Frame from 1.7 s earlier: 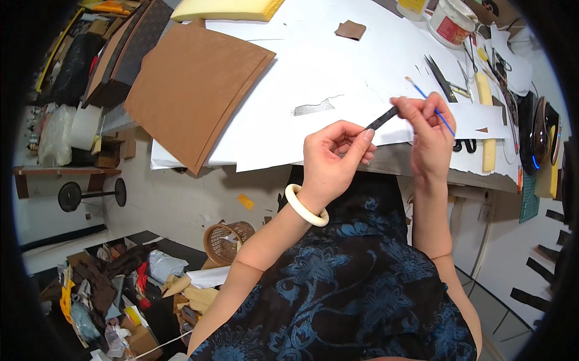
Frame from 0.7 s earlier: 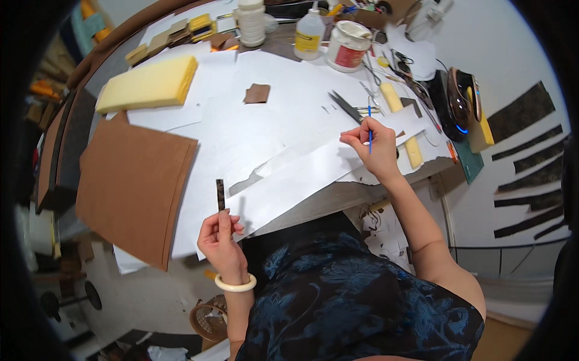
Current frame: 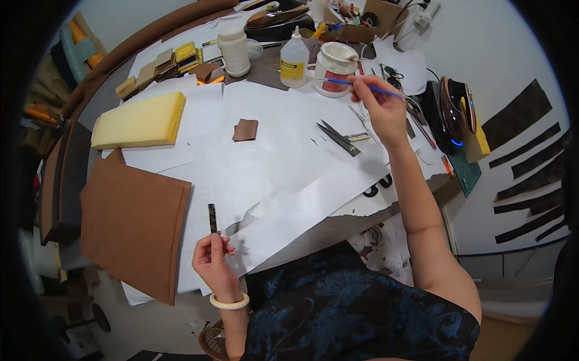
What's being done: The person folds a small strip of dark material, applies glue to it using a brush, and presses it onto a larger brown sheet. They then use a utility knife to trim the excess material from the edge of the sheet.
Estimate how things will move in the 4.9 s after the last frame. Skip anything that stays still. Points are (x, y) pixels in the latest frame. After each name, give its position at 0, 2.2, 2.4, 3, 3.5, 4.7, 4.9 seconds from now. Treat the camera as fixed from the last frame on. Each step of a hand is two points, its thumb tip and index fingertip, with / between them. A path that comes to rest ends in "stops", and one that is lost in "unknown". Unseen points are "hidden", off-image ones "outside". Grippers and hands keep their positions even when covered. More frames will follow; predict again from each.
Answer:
small dark strip: (213, 219) (248, 244) stops
blue paintbrush: (359, 85) (297, 194) (297, 199) (302, 201) (299, 201) stops
glue bottle with yellow label: (294, 61) (178, 262) (181, 261) (192, 261) (199, 261) (217, 259) (219, 259)
left hand: (214, 237)/(219, 235) (167, 293)/(158, 252) (173, 286)/(165, 246) (172, 276)/(173, 238) (171, 278)/(173, 239) (167, 277)/(170, 239) (164, 277)/(170, 239)
right hand: (358, 81)/(351, 75) (300, 183)/(291, 190) (298, 185)/(289, 196) (303, 191)/(294, 199) (302, 191)/(291, 199) unknown

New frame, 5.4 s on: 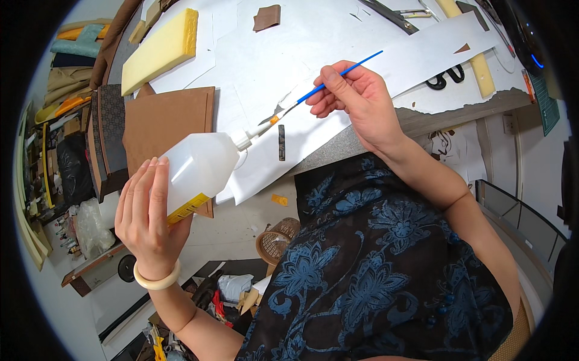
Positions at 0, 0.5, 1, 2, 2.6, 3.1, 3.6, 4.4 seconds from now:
blue paintbrush: (326, 84) (325, 81) (370, 43) (242, 125) (235, 138) (231, 140) (230, 145) (229, 139)
glue bottle with yellow label: (196, 172) (199, 172) (201, 57) (222, 75) stops
large brown sheet: (168, 124) (168, 124) (168, 124) (168, 124) (174, 144) stops
left hand: (173, 196)/(164, 157) (185, 191)/(171, 155) (251, 62)/(214, 52) (211, 157)/(202, 161) (211, 159)/(201, 156) (206, 159)/(198, 160) (205, 161)/(196, 158) (203, 168)/(190, 158)
right hand: (327, 69)/(314, 85) (335, 61)/(322, 77) (391, 29)/(372, 39) (232, 121)/(234, 126) (222, 136)/(224, 140) (219, 137)/(221, 143) (219, 142)/(220, 146) (215, 141)/(214, 144)

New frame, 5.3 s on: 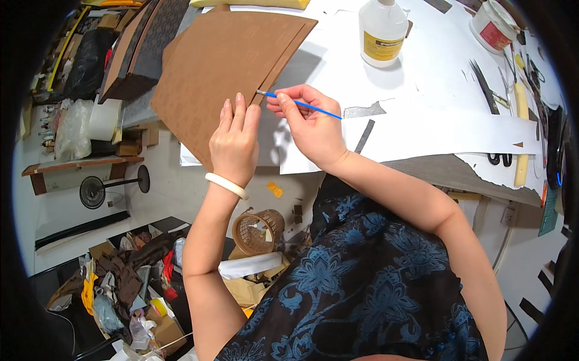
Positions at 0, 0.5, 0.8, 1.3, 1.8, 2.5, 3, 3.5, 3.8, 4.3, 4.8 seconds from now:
blue paintbrush: (299, 103) (301, 92) (298, 108) (331, 78) (338, 94) (312, 100) (305, 102) (303, 109) (299, 114) (303, 113) (369, 103)
right hand: (280, 96)/(275, 99) (275, 94)/(273, 90) (274, 103)/(277, 102) (304, 76)/(303, 81) (312, 93)/(311, 93) (284, 99)/(289, 99) (279, 101)/(279, 102) (285, 101)/(281, 95) (275, 112)/(276, 110) (284, 108)/(278, 103) (337, 95)/(336, 92)

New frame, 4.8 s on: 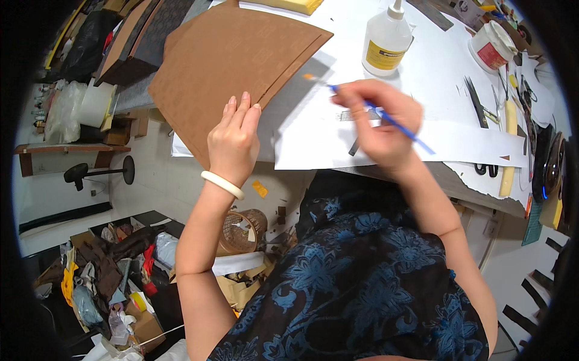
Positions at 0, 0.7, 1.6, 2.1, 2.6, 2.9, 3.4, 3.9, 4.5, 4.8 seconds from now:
small dark strip: (355, 146) (355, 146) (356, 150) (340, 127) (308, 104) (309, 90) (302, 106) (301, 105) (296, 103) (294, 101)
blue paintbrush: (370, 106) (437, 77) stops
large brown sheet: (230, 72) (241, 71) (242, 78) (242, 78) (239, 86) stops
left hand: (248, 113)/(252, 109) (254, 125)/(261, 114) (286, 149)/(283, 136) (334, 144)/(332, 141) (221, 160)/(213, 164) (214, 153)/(216, 151) (207, 155)/(210, 155) (213, 151)/(213, 156) (218, 149)/(218, 147) (217, 149)/(217, 146)
right hand: (341, 96)/(341, 93) (462, 77)/(460, 73) (363, 144)/(363, 137) (338, 135)/(336, 125) (312, 107)/(312, 109) (312, 92)/(313, 96) (299, 99)/(299, 108) (298, 99)/(298, 108) stops

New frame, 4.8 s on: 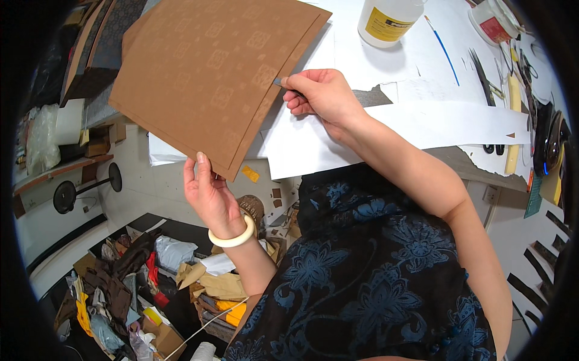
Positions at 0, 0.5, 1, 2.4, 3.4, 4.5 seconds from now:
small dark strip: (281, 83) (278, 80) hidden (275, 83) (295, 94) (295, 94)
large brown sheet: (216, 74) (216, 73) (215, 74) (215, 74) (207, 58) (213, 59)
utility knife: (497, 91) (497, 91) (497, 91) (497, 91) (497, 91) (402, 77)
left hand: (198, 154)/(199, 150) (198, 154)/(197, 149) (200, 153)/(199, 148) (204, 152)/(202, 143) (212, 154)/(210, 141) (274, 118)/(246, 96)
right hand: (283, 82)/(285, 91) (281, 79)/(282, 89) (277, 76)/(283, 86) (277, 81)/(278, 88) (458, 70)/(453, 85) (412, 88)/(413, 78)

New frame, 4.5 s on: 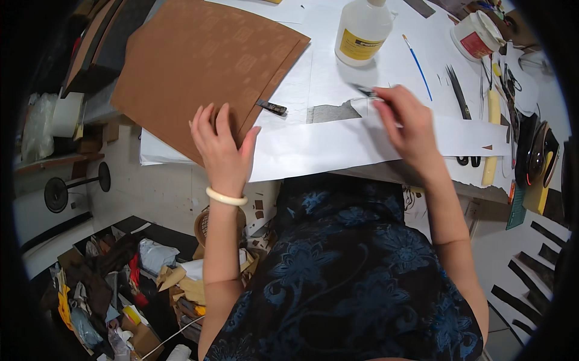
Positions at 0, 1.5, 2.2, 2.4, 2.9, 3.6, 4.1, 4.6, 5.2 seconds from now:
large brown sheet: (204, 72) (198, 87) (204, 85) (204, 85) (203, 82) (203, 83) (203, 79) stops
utility knife: (369, 92) (255, 117) (262, 117) (262, 116) (253, 107) (260, 107) (257, 103) (256, 101) (254, 98)
left hand: (254, 128)/(229, 107) (216, 140)/(215, 118) (231, 133)/(231, 112) (232, 132)/(231, 112) (234, 129)/(232, 113) (235, 126)/(235, 112) stops
right hand: (378, 103)/(379, 93) (257, 125)/(263, 118) (263, 125)/(270, 120) (262, 122)/(269, 116) (253, 116)/(261, 112) (261, 121)/(276, 117) (257, 115)/(269, 112) (253, 110)/(267, 108) (252, 105)/(268, 102)

